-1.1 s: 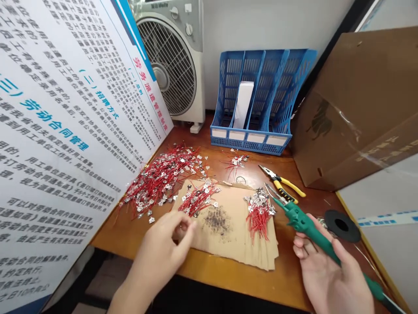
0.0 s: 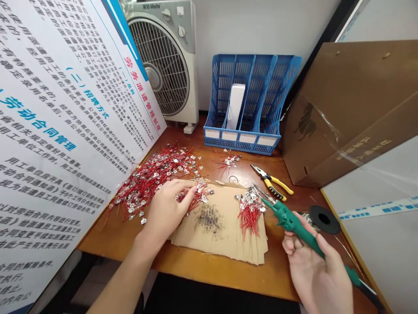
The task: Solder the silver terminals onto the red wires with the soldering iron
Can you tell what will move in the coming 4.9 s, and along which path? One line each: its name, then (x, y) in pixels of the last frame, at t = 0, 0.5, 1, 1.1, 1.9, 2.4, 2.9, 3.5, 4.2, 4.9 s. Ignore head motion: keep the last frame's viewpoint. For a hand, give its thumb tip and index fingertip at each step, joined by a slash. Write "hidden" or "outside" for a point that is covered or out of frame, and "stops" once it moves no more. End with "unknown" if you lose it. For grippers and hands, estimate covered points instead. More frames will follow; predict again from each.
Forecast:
green soldering iron: (303, 232) (304, 234) (305, 237) (303, 234) (312, 249) (311, 247) (314, 250) (290, 263) (286, 267) (285, 264)
red wire with silver terminal: (198, 187) (222, 218) (222, 220) (219, 220) (217, 226) (220, 224) (217, 223) (216, 228) (219, 231) (219, 231)
left hand: (194, 188)/(198, 189) (207, 220)/(212, 226) (212, 220)/(209, 226) (211, 221)/(210, 227) (207, 227)/(206, 230) (206, 224)/(206, 229) (207, 221)/(208, 228) (206, 227)/(210, 234) (209, 228)/(211, 235) (210, 229)/(212, 236)
right hand: (316, 228)/(300, 217) (315, 227)/(297, 216) (317, 230)/(299, 219) (314, 229)/(301, 220) (313, 238)/(300, 228) (311, 234)/(298, 227) (312, 236)/(298, 228) (284, 248)/(273, 235) (280, 259)/(277, 248) (279, 256)/(275, 248)

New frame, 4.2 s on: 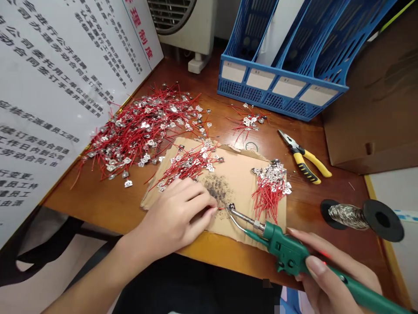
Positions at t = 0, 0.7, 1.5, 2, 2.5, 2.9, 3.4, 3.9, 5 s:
green soldering iron: (307, 263) (306, 261) hidden hidden (307, 261) (308, 261) (307, 257) (307, 259) (357, 265)

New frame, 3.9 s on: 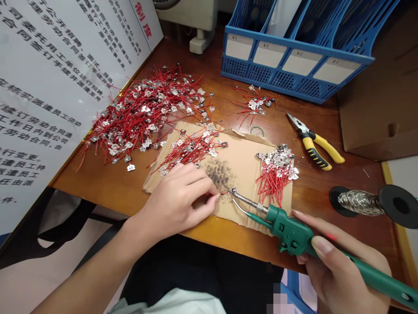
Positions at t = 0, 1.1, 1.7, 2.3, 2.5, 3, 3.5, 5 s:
green soldering iron: (311, 242) (365, 248) (373, 244) (393, 241) (392, 241) (386, 241) (384, 239) (375, 236)
red wire with silver terminal: (225, 193) (226, 192) (227, 190) (280, 171) hidden hidden hidden hidden
red wire with silver terminal: hidden hidden hidden hidden hidden hidden (203, 149) (196, 136)
left hand: (212, 191)/(211, 200) (211, 190)/(210, 200) (213, 188)/(222, 192) (270, 177)/(273, 175) (264, 194)/(267, 180) (190, 167)/(189, 169) (197, 155)/(195, 160) (190, 142)/(182, 151)
right hand: (307, 233)/(295, 214) (366, 232)/(338, 210) (378, 229)/(345, 204) outside/(378, 202) outside/(377, 204) outside/(365, 204) outside/(369, 204) (417, 229)/(360, 204)

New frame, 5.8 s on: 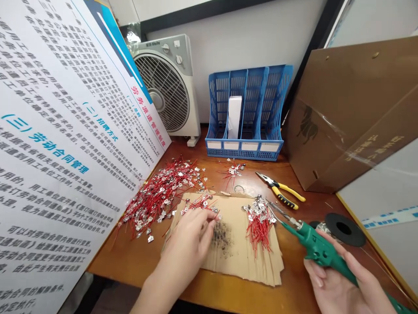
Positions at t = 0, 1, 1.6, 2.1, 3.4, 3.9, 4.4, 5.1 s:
green soldering iron: (333, 258) (333, 257) (336, 260) (336, 260) (312, 279) (307, 277) (311, 276) (348, 269)
red wire with silver terminal: (217, 217) (223, 236) (227, 232) (229, 238) (230, 240) (231, 239) (231, 239) (254, 222)
left hand: (212, 222)/(218, 225) (215, 245)/(217, 253) (213, 243)/(215, 250) (214, 248)/(221, 253) (219, 240)/(222, 247) (220, 239)/(222, 246) (220, 239)/(222, 246) (250, 227)/(251, 227)
right hand: (338, 244)/(324, 236) (335, 243)/(321, 238) (341, 246)/(322, 235) (340, 244)/(318, 234) (298, 265)/(286, 253) (295, 264)/(286, 253) (302, 265)/(293, 252) (349, 254)/(328, 240)

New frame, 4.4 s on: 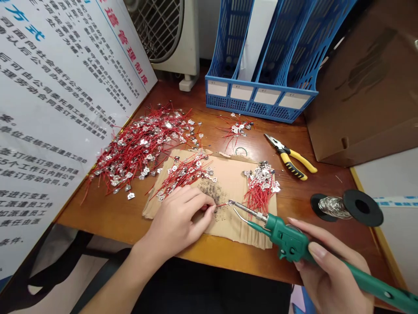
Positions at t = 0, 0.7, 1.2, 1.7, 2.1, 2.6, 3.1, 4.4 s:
green soldering iron: (310, 249) (356, 247) (342, 241) (339, 238) (342, 241) (343, 241) (346, 248) (299, 247)
red wire with silver terminal: (223, 204) (253, 189) hidden hidden hidden hidden hidden hidden
red wire with silver terminal: hidden hidden hidden hidden (188, 165) (165, 162) (215, 211) (217, 209)
left hand: (210, 204)/(212, 210) (247, 194)/(249, 194) (176, 190)/(181, 181) (187, 174)/(186, 180) (183, 171)/(181, 177) (162, 167)/(163, 170) (198, 213)/(201, 220) (203, 210)/(206, 218)
right hand: (302, 238)/(292, 223) (369, 237)/(337, 215) (353, 231)/(331, 213) (348, 228)/(330, 215) (356, 229)/(327, 211) (357, 230)/(329, 214) (353, 235)/(325, 214) (289, 233)/(277, 220)

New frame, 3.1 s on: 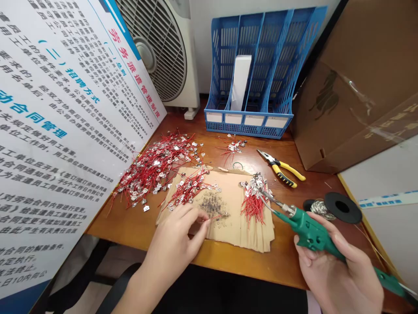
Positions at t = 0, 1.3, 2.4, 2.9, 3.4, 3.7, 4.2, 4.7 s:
green soldering iron: (328, 242) (290, 245) stops
left hand: (203, 219)/(206, 226) (207, 217)/(210, 224) (208, 217)/(210, 223) (207, 216)/(211, 221) (213, 215)/(216, 218) stops
right hand: (328, 229)/(311, 215) (281, 234)/(271, 224) (281, 233)/(272, 223) unknown

